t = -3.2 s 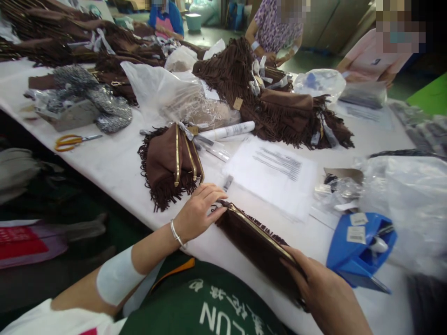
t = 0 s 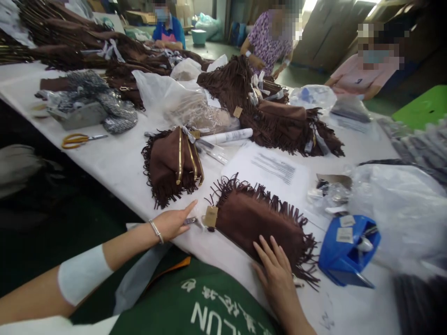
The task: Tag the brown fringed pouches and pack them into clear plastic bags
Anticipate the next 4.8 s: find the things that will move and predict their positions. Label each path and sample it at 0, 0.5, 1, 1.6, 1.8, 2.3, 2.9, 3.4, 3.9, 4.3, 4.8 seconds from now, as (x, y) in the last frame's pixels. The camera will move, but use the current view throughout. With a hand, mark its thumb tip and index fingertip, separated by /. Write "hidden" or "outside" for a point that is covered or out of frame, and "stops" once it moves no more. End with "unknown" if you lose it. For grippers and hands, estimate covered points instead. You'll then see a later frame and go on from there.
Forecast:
brown fringed pouch with tag: (260, 226) (265, 234) (265, 232) (265, 234) stops
small clear plastic sleeve: hidden hidden hidden hidden (226, 251) (196, 262) (190, 258) (191, 259) (197, 253) (194, 262) (203, 251)
left hand: (188, 226)/(198, 202) (197, 250)/(188, 221) (194, 244)/(188, 218) (195, 252)/(196, 229) (204, 247)/(205, 245) (211, 248)/(208, 250) (200, 252)/(199, 257) (196, 261)/(199, 262) (191, 266)/(197, 265) (203, 254)/(204, 260) (210, 252)/(208, 257)
right hand: (255, 263)/(255, 243) (228, 251)/(226, 231) (230, 211)/(233, 195) (229, 251)/(217, 254) (234, 259)/(229, 251) (217, 257)/(213, 254) (212, 234)/(207, 234) (214, 236)/(208, 235) (214, 237)/(209, 237) (215, 237)/(208, 237) (216, 239)/(208, 242)

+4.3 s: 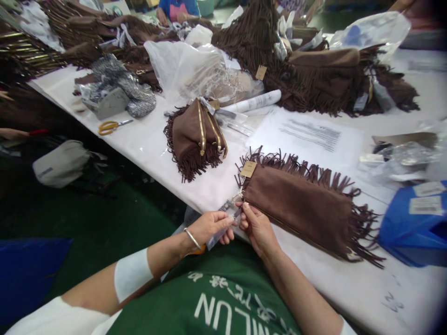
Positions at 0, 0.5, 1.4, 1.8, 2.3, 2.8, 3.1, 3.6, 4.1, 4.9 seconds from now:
small clear plastic sleeve: (225, 227) (234, 217) (226, 225) (230, 227) (234, 217) (231, 221) (226, 220) (226, 222) (226, 232) (206, 243)
left hand: (235, 219)/(235, 227) (241, 218)/(239, 224) (232, 213)/(234, 229) (238, 226)/(233, 233) (225, 222)/(236, 213) (230, 223)/(232, 219) (224, 223)/(228, 216) (222, 224)/(220, 229) (220, 238)/(217, 249) (195, 257)/(202, 254)
right hand: (246, 204)/(237, 205) (247, 205)/(238, 209) (243, 213)/(242, 229) (247, 209)/(242, 226) (241, 216)/(237, 212) (240, 221)/(237, 211) (242, 221)/(238, 211) (242, 219)/(238, 210) (249, 207)/(243, 210) (254, 206)/(241, 208)

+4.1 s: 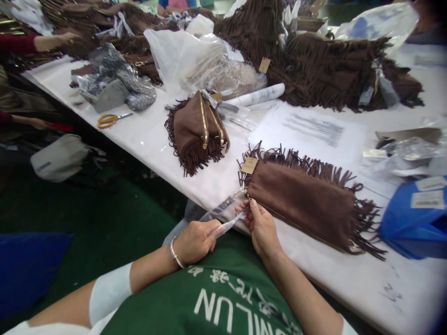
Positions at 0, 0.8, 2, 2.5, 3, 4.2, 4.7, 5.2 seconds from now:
small clear plastic sleeve: (229, 224) (209, 235) (259, 247) (259, 245) (261, 253) (257, 251) (257, 245) (253, 242)
left hand: (223, 230)/(220, 242) (198, 249)/(205, 246) (261, 223)/(256, 226) (261, 224)/(255, 227) (264, 223)/(257, 227) (255, 230)/(255, 232) (192, 195)/(193, 194) (183, 186)/(180, 192)
right hand: (252, 201)/(245, 204) (257, 200)/(244, 202) (266, 236)/(253, 239) (263, 232)/(256, 239) (265, 245)/(261, 255) (257, 235)/(250, 244) (260, 229)/(251, 232) (255, 225)/(247, 230)

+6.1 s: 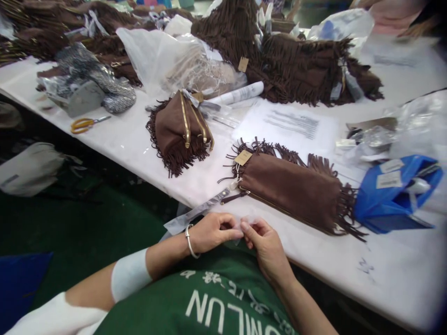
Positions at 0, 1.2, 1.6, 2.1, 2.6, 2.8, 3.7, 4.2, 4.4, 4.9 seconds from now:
small clear plastic sleeve: (239, 230) (233, 221) (233, 226) (227, 225) (227, 222) (220, 214) (213, 212) (217, 219) (216, 219) (224, 222)
left hand: (247, 236)/(240, 238) (232, 217)/(232, 232) (231, 230)/(228, 232) (216, 223)/(211, 234) (222, 222)/(221, 228) (214, 212)/(213, 218) (208, 217)/(214, 213) (210, 223)/(217, 216) (211, 222)/(218, 216) (230, 216)/(231, 225)
right hand: (243, 224)/(241, 223) (245, 224)/(244, 219) (249, 222)/(242, 229) (240, 233)/(234, 232) (246, 216)/(243, 226) (249, 196)/(246, 198) (241, 199)/(237, 196) stops

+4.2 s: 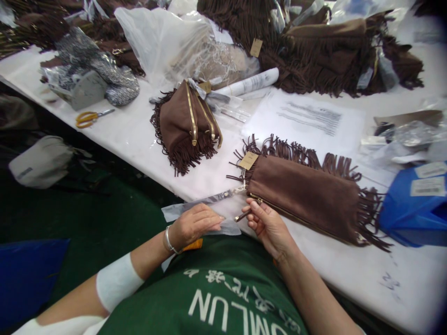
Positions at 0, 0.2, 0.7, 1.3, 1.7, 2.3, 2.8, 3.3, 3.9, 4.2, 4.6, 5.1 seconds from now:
small clear plastic sleeve: (225, 225) (224, 224) (233, 227) (239, 221) (245, 217) (248, 212) (246, 214) (249, 214) (250, 214) (241, 226) (247, 216) (247, 211)
left hand: (218, 229)/(226, 221) (219, 227)/(226, 221) (240, 222)/(240, 230) (244, 212)/(241, 226) (256, 209)/(255, 212) (251, 205)/(249, 207) (249, 201)/(249, 205) (251, 211)/(251, 210) (248, 217)/(257, 206) (257, 210)/(253, 220) stops
right hand: (251, 204)/(248, 201) (250, 204)/(247, 203) (250, 202)/(245, 202) (264, 197)/(258, 205) (264, 199)/(258, 212) (256, 210)/(249, 207) (255, 209)/(246, 207) (253, 206)/(250, 205) (256, 206)/(253, 206) (257, 206)/(252, 210) stops

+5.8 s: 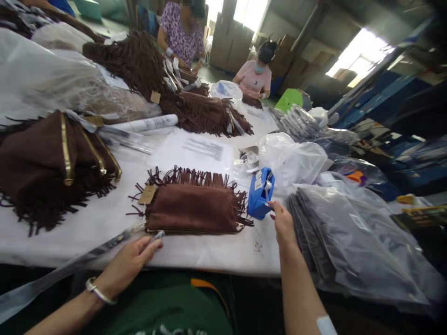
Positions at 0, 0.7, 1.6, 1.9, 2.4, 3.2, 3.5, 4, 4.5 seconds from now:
small clear plastic sleeve: (156, 238) (156, 245) (158, 244) (157, 249) (159, 251) (158, 250) (152, 258) (145, 280) (138, 286)
left hand: (163, 243)/(159, 252) (158, 246)/(155, 253) (158, 251)/(159, 255) (157, 252)/(157, 258) (160, 252)/(162, 262) (158, 251)/(161, 262) (157, 252)/(162, 262) (152, 270)/(160, 271) (150, 267)/(156, 272)

